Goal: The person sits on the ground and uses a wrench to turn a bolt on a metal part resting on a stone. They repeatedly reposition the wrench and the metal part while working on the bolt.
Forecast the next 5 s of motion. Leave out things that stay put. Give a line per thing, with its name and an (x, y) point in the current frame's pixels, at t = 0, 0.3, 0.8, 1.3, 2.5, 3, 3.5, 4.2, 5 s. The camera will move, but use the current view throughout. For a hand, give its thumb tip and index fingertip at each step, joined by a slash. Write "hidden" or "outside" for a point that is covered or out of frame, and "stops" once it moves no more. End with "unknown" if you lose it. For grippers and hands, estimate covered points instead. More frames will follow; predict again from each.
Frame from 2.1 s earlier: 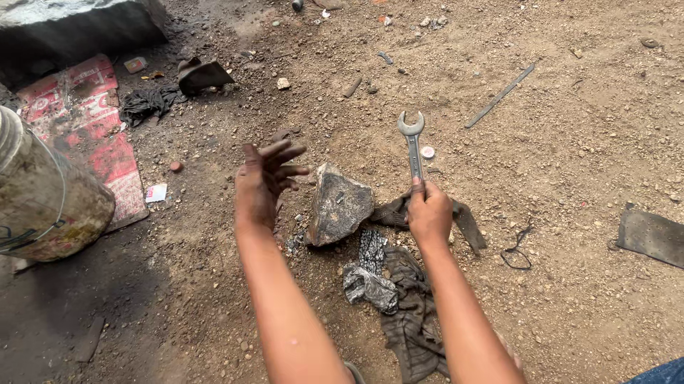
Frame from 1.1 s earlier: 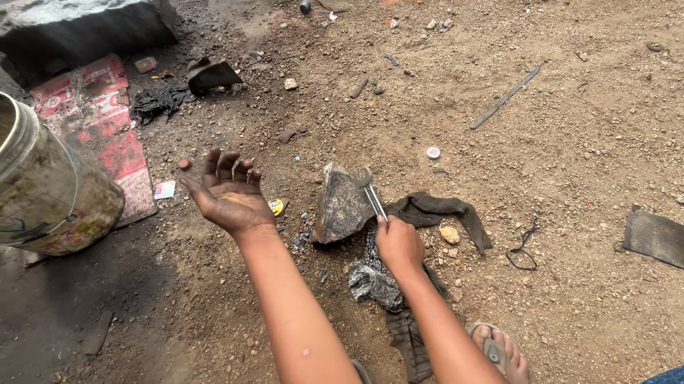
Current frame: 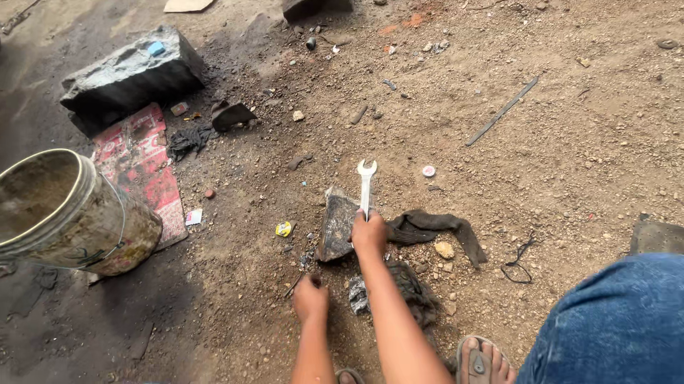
silver open-ended wrench: (366, 195) (375, 192) (346, 235) (339, 234) (348, 235) (351, 235) (348, 237) (369, 239) (367, 220)
left hand: (322, 290)/(315, 283) (320, 289)/(310, 289) (327, 284)/(318, 285) (306, 226)/(303, 220) (326, 241)/(314, 225) (325, 236)/(318, 229) (329, 231)/(321, 221) (334, 242)/(335, 239) (340, 234)/(335, 224)
right hand: (358, 211)/(356, 223) (369, 207)/(368, 217) (352, 246)/(353, 257) (344, 246)/(349, 260) (358, 251)/(366, 254) (357, 252)/(364, 256) (356, 255)/(363, 262) (399, 244)/(400, 239) (378, 233)/(385, 234)

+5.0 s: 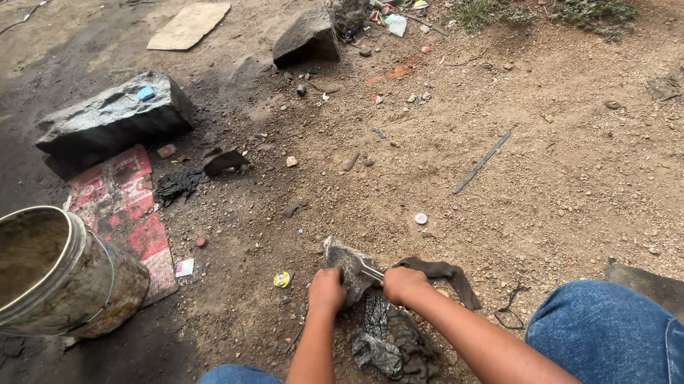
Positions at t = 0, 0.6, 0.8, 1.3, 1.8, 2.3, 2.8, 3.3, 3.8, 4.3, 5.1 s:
silver open-ended wrench: (374, 273) (382, 261) (378, 267) (365, 272) (357, 265) (367, 263) (361, 266) (363, 278) (366, 273) (363, 274) (369, 274)
left hand: (346, 287)/(341, 276) (354, 310)/(340, 288) (365, 316)/(347, 279) (356, 298)/(336, 268) (341, 280)/(316, 268) (310, 269)/(290, 265) (299, 267)/(282, 269) (305, 289)/(285, 281) (308, 299)/(288, 287) (313, 308)/(289, 291) (317, 307)/(291, 292)
right hand: (386, 288)/(393, 287) (396, 271)/(398, 267) (398, 277)/(400, 275) (392, 291)/(391, 284) (384, 282)/(381, 274) (392, 285)/(392, 280) (382, 291)/(387, 285) (380, 294)/(379, 289) (385, 291)/(385, 284) (379, 286)/(383, 284) (385, 291)/(390, 289)

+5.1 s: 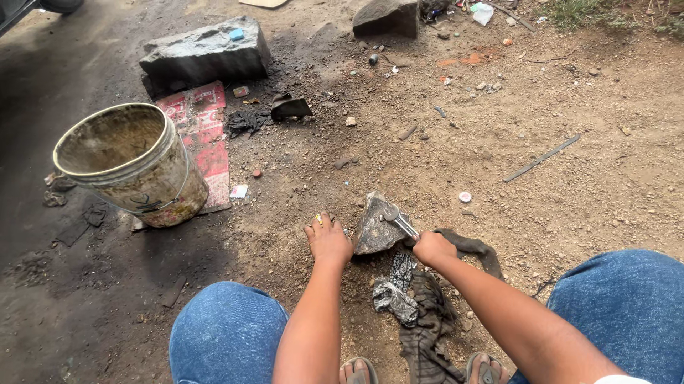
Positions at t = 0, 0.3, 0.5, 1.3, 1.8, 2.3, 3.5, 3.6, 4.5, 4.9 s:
silver open-ended wrench: (407, 227) (409, 227) (409, 221) (406, 225) (406, 225) (408, 225) (398, 211) (399, 213) (416, 214) (421, 237)
left hand: (355, 240)/(334, 223) (347, 245)/(336, 230) (350, 242)/(339, 229) (389, 246)/(382, 216) (390, 248)/(381, 221) (386, 239)/(379, 208) (344, 216)/(330, 188) (348, 221)/(338, 190) (333, 239)/(323, 203) (377, 196)/(363, 188)
right hand: (419, 246)/(423, 246) (418, 240)/(424, 243) (420, 242)/(423, 241) (426, 245)/(425, 240) (421, 245)/(423, 241) (422, 243)/(427, 241) (418, 230)/(417, 224) (419, 228)/(417, 222) (428, 227)/(430, 229) (425, 240)/(421, 248)

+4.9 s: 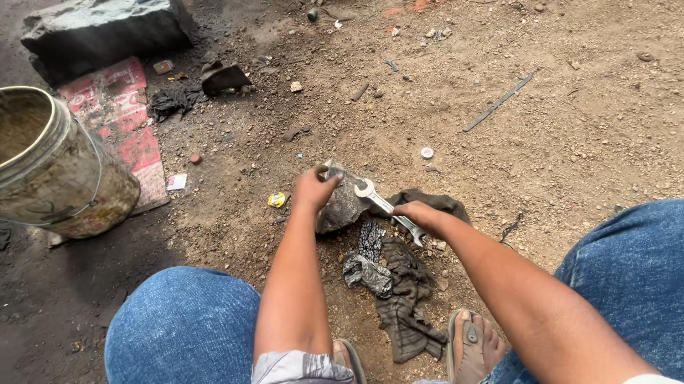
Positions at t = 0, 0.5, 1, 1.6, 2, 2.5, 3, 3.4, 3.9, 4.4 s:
silver open-ended wrench: (388, 209) (395, 196) (387, 192) (373, 151) (361, 127) (358, 191) (418, 210) (413, 221) stops
left hand: (336, 172)/(320, 165) (328, 185)/(324, 175) (331, 181)/(329, 183) (336, 196)/(338, 185) (287, 203)/(271, 187) (275, 216)/(260, 210) (318, 198)/(307, 195) (336, 194)/(318, 184) stops
right hand: (393, 211)/(390, 221) (403, 195)/(396, 207) (388, 193)/(382, 200) (379, 165)/(386, 174) (364, 145)/(366, 162) (364, 205)/(373, 213) (421, 206)/(434, 216) (419, 183)/(420, 170) (413, 183)/(413, 180) (411, 184)/(420, 167)

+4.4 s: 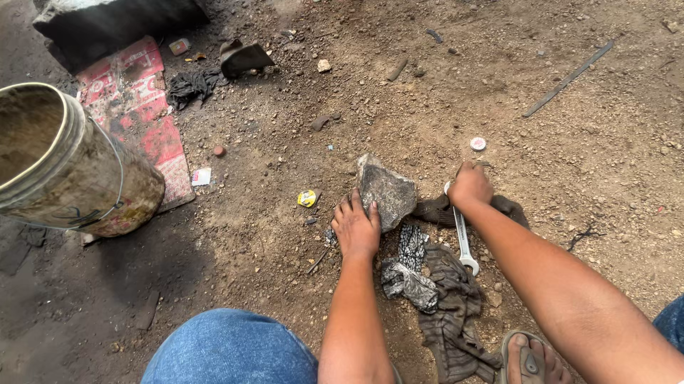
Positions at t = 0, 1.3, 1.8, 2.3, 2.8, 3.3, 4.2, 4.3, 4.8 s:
silver open-ended wrench: (462, 230) (462, 230) (462, 230) (455, 219) (442, 181) (405, 187) (402, 200) stops
left hand: (372, 204)/(353, 190) (370, 197)/(349, 183) (374, 203)/(365, 175) (364, 219)/(375, 194) (380, 223)/(377, 197) (386, 224)/(375, 193) (388, 221)/(360, 192) (390, 220)/(361, 190) (386, 216)/(358, 188)
right hand: (459, 186)/(470, 166) (393, 164)/(395, 160) (382, 189)/(388, 177) (449, 227)/(471, 220) (441, 191)/(440, 184) (406, 194)/(409, 193) (402, 204)/(407, 204) (403, 201)/(408, 200) (399, 194)/(407, 196)

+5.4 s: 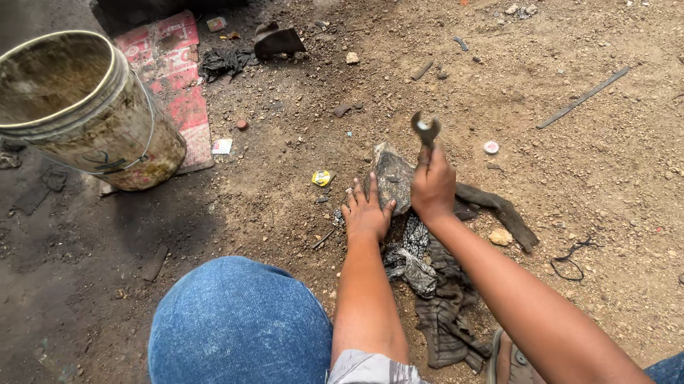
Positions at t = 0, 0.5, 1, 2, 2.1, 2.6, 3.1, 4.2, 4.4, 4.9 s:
silver open-ended wrench: (425, 153) (424, 169) (417, 169) (418, 183) (417, 184) (424, 180) (429, 150) (421, 146) (416, 171) (440, 140)
left hand: (395, 200)/(371, 173) (396, 202)/(381, 172) (382, 191)/(387, 184) (399, 210)/(393, 181) (400, 210)/(392, 182) (400, 208)/(391, 181) (386, 196)/(381, 169) (354, 196)/(337, 182) stops
right hand: (425, 151)/(419, 163) (421, 168)/(427, 176) (414, 174)/(419, 180) (412, 188)/(417, 188) (410, 187)/(414, 190) (415, 172)/(413, 170) (426, 160)/(428, 168) (421, 152)/(423, 165) (421, 178)/(424, 180) (434, 153)/(432, 164)

